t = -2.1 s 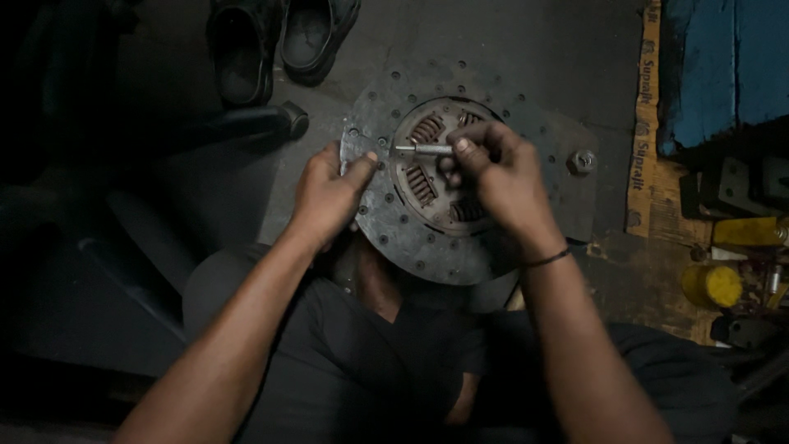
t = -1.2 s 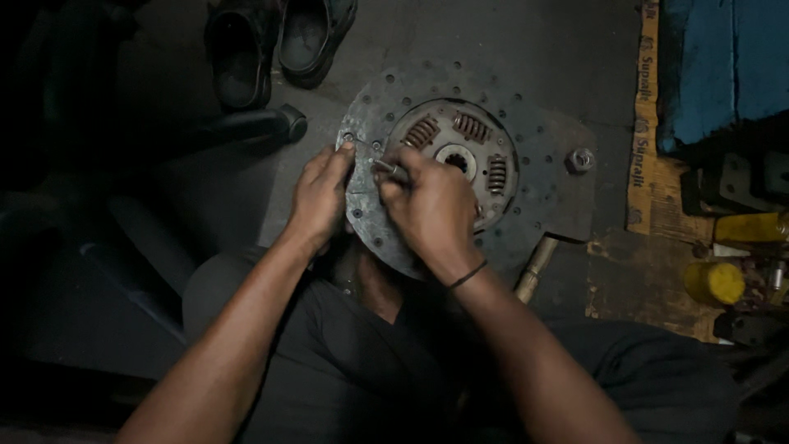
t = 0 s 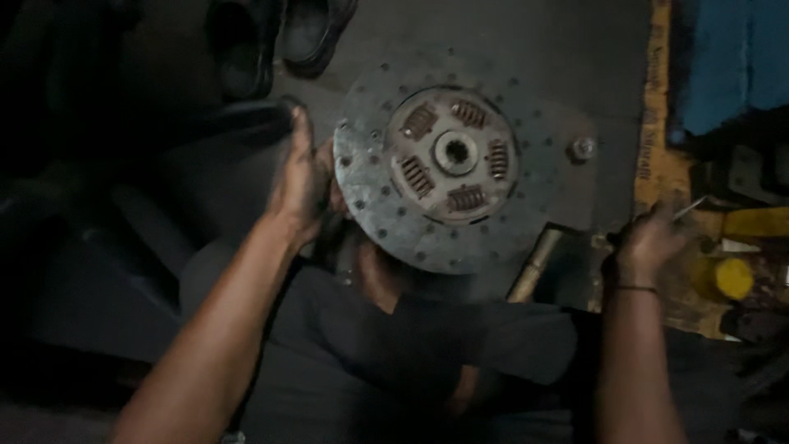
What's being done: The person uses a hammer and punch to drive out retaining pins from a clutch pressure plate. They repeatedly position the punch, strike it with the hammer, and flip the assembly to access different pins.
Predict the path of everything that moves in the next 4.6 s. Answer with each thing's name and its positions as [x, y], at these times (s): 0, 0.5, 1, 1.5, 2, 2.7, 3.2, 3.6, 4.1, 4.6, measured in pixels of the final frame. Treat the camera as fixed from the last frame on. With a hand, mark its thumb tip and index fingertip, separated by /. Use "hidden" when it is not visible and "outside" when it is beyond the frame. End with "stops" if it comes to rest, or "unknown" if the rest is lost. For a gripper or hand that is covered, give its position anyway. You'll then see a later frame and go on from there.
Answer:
round clutch disc with springs: [449, 158] [450, 157] [446, 159] [446, 159] [449, 158] [449, 158] [439, 163] [446, 171] stops
steel pin punch: [685, 210] [422, 180] [380, 149] [403, 138] [385, 127] [351, 114] [393, 105] [627, 278] [520, 308] hidden
left hand: [297, 110]/[387, 126] [308, 107]/[377, 130] [307, 108]/[374, 122] [315, 118]/[376, 125] [322, 114]/[378, 117] [315, 121]/[369, 122] [314, 114]/[363, 116] [332, 112]/[376, 125] [331, 124]/[374, 133] [329, 128]/[374, 141]
right hand: [669, 195]/[678, 195] [422, 186]/[419, 161] [392, 164]/[389, 144] [408, 135]/[413, 130] [382, 135]/[394, 127] [357, 121]/[368, 112] [413, 105]/[411, 92] [662, 223]/[635, 250] [531, 248]/[527, 252] [506, 244]/[509, 238]

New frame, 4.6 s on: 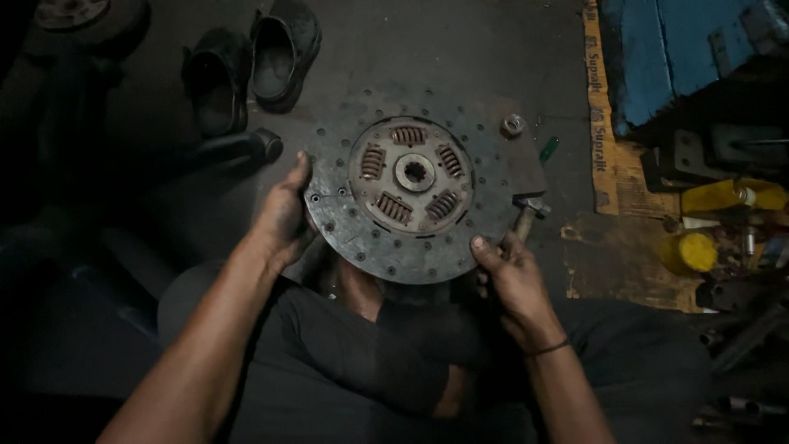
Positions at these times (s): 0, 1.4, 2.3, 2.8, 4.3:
round clutch disc with springs: [409, 183] [426, 208] [422, 144] [418, 148] [415, 139]
left hand: [299, 151]/[344, 160] [330, 133]/[367, 153] [326, 123]/[350, 142] [323, 139]/[344, 146] [317, 147]/[345, 147]
right hand: [475, 239]/[479, 235] [543, 222]/[537, 243] [542, 146]/[555, 106] [529, 181]/[543, 145] [506, 176]/[513, 145]

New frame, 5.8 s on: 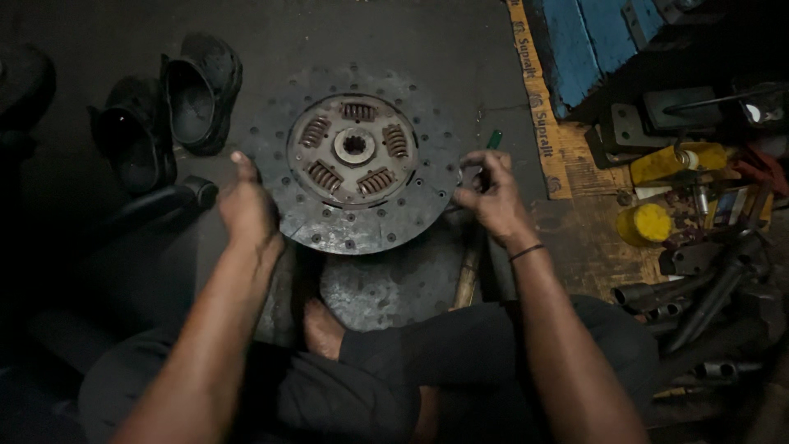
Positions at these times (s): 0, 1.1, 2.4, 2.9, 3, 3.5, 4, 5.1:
round clutch disc with springs: [351, 158] [350, 157] [352, 158] [319, 166] [319, 166] [310, 161] [297, 164] [315, 174]
steel hex nut: [470, 176] [467, 179] [465, 177] [443, 174] [443, 173] [441, 174] [441, 173] [432, 169]
left hand: [238, 149]/[267, 173] [257, 151]/[274, 151] [258, 136]/[247, 149] [219, 157]/[239, 160] [226, 157]/[236, 162] [229, 149]/[210, 156] [209, 158]/[210, 157] [225, 166]/[235, 168]
right hand: [452, 197]/[464, 165] [448, 196]/[458, 161] [449, 195]/[457, 161] [439, 195]/[447, 166] [438, 196]/[446, 166] [439, 195]/[447, 166] [436, 194]/[445, 164] [428, 191]/[440, 159]

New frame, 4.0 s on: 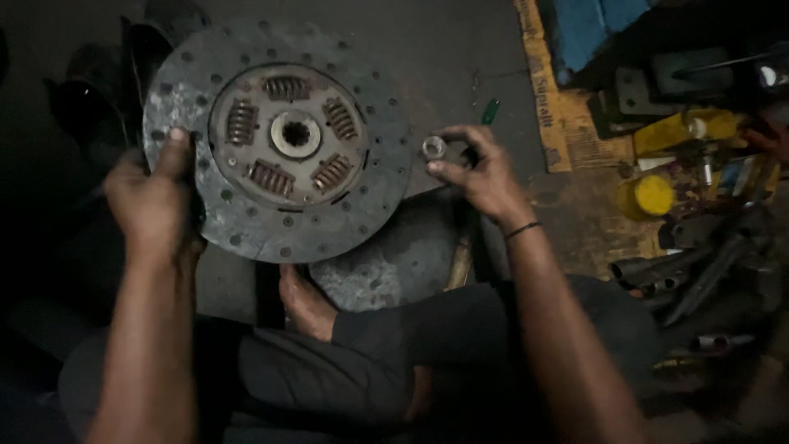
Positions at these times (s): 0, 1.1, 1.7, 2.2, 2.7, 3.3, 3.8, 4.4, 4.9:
round clutch disc with springs: [279, 139] [298, 150] stops
steel pin punch: hidden hidden hidden [477, 110] [443, 107] [428, 110] [426, 112] [422, 115] [419, 118]
wooden-handled hammer: [461, 255] [461, 255] [461, 255] [461, 255] [461, 255] [461, 255] [461, 255] [461, 255] [468, 231]
left hand: [181, 135]/[183, 133] [199, 143]/[212, 145] [207, 141]/[199, 147] [222, 145]/[187, 146] [223, 149]/[205, 141] [252, 151]/[167, 121] [434, 136]/[426, 103] [426, 132]/[414, 106] [424, 135]/[413, 111]
right hand: [430, 170]/[438, 137] [421, 166]/[433, 131] [425, 165]/[429, 133] [463, 108]/[480, 71] [438, 106]/[442, 90] [415, 116]/[410, 100] [442, 106]/[438, 84] [479, 90]/[486, 60] [453, 205]/[472, 205]

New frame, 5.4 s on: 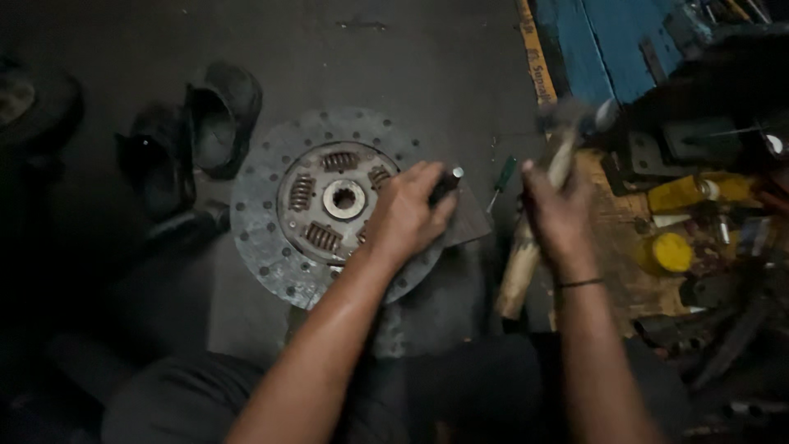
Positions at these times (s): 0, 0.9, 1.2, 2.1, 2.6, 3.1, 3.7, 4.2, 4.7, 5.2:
wooden-handled hammer: [545, 200] [500, 179] [508, 172] [546, 142] [521, 153] [560, 139] [643, 109] [606, 91] [586, 81] [551, 196]
right hand: [527, 168]/[538, 161] [515, 201]/[529, 160] [521, 198]/[532, 154] [505, 203]/[514, 163] [511, 190]/[530, 137] [642, 75]/outside [550, 147]/[584, 88] [632, 103]/[664, 33] [579, 140]/[611, 87] [536, 228]/[550, 179]

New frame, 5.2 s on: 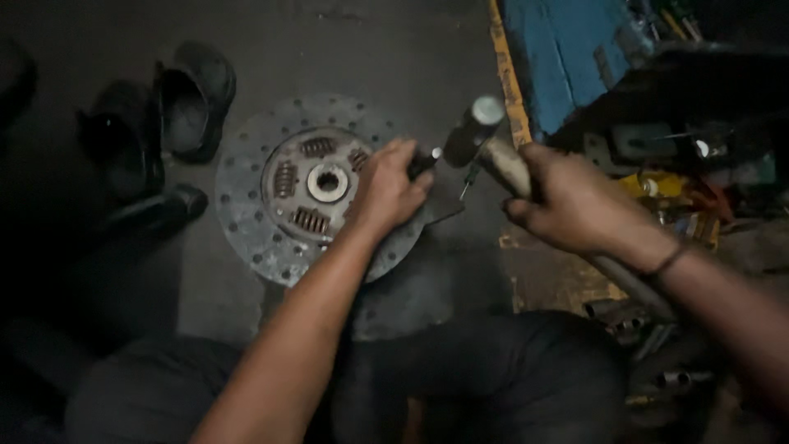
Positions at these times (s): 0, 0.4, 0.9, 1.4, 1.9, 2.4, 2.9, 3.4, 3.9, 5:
wooden-handled hammer: [518, 176] [643, 41] [595, 92] [565, 124] [487, 179] [576, 130] [644, 111] [642, 106] [533, 161] [486, 184]
right hand: [503, 214]/[515, 169] [579, 107]/[638, 45] [612, 81]/[644, 10] [551, 176]/[565, 124] [495, 220]/[507, 189] [520, 165]/[544, 122] [651, 84]/[716, 15] [593, 148]/[617, 119] [536, 209]/[548, 174] [532, 195]/[540, 172]

